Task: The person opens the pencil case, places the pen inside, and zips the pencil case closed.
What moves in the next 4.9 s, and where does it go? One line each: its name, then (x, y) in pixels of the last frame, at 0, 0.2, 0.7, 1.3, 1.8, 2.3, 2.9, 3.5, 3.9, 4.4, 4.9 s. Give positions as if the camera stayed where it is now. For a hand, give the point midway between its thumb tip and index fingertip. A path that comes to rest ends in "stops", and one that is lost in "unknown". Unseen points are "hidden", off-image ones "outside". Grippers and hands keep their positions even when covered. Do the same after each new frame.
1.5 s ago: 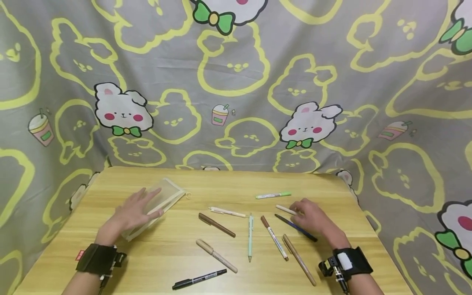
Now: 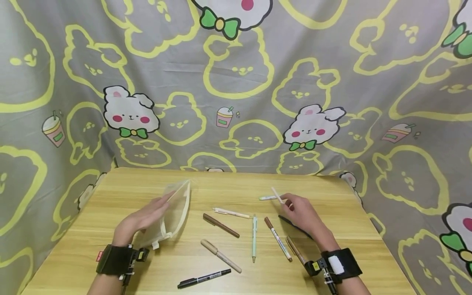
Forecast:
slim white pen: (282, 201) (275, 199) (256, 204) (232, 207) (211, 210) (189, 211) (176, 214) hidden hidden hidden hidden
right hand: (286, 202) (278, 201) (260, 203) (235, 205) (213, 207) (193, 209) (185, 208) (197, 206) (220, 203) (250, 199) (281, 197)

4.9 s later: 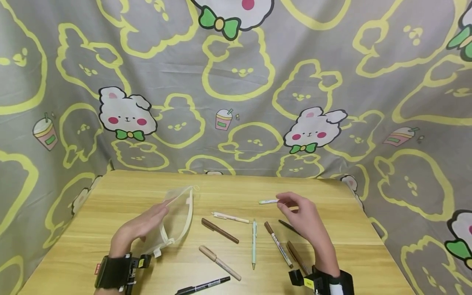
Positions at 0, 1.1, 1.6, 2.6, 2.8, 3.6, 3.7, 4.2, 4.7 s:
blue and black pen: (291, 228) (291, 228) (294, 233) (289, 221) (278, 220) (250, 218) (247, 217) (225, 219) (200, 217)
right hand: (282, 202) (302, 230) (304, 235) (294, 223) (283, 221) (256, 220) (253, 217) (228, 217) (204, 215)

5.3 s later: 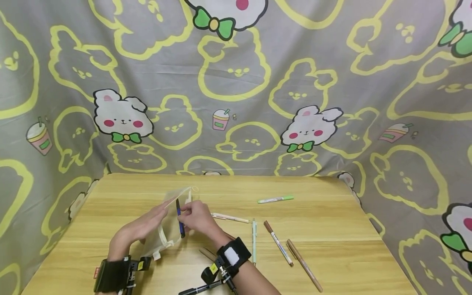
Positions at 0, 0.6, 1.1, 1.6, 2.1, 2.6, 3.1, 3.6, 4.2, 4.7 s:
golden brown pen: (305, 265) (305, 265) (305, 265) (305, 265) (305, 265) (305, 265) (305, 265) (304, 260) (303, 254) (295, 237)
right hand: (183, 214) (181, 216) (197, 218) (223, 219) (252, 222) (283, 226) (298, 245) (301, 254) (302, 246) (287, 228)

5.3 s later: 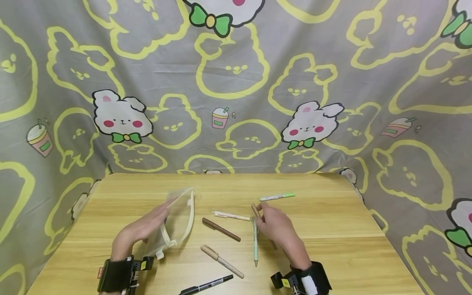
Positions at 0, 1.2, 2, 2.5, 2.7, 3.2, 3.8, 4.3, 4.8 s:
golden brown pen: (264, 226) (215, 221) (186, 219) hidden hidden hidden hidden hidden hidden
right hand: (262, 215) (218, 214) (189, 212) (192, 212) (206, 207) (247, 198) (274, 197) (278, 200) (276, 195)

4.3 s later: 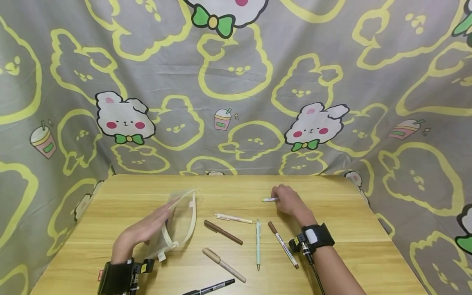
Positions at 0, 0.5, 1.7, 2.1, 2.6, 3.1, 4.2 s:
white and green highlighter: (279, 199) (276, 195) (258, 206) (244, 213) (226, 223) (199, 223) (172, 221)
right hand: (281, 202) (279, 198) (258, 201) (245, 211) (227, 218) (203, 219) (210, 215)

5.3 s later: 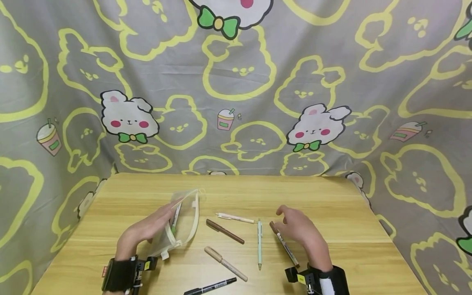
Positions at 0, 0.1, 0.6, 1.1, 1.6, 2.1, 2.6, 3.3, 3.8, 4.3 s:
white marker with brown cap: (284, 244) (284, 244) (283, 244) (284, 243) (276, 229) (260, 226) (238, 225) (204, 222) (190, 216) (178, 222)
right hand: (281, 221) (283, 222) (285, 240) (286, 242) (276, 226) (260, 223) (241, 224) (208, 220) (193, 213) (198, 214)

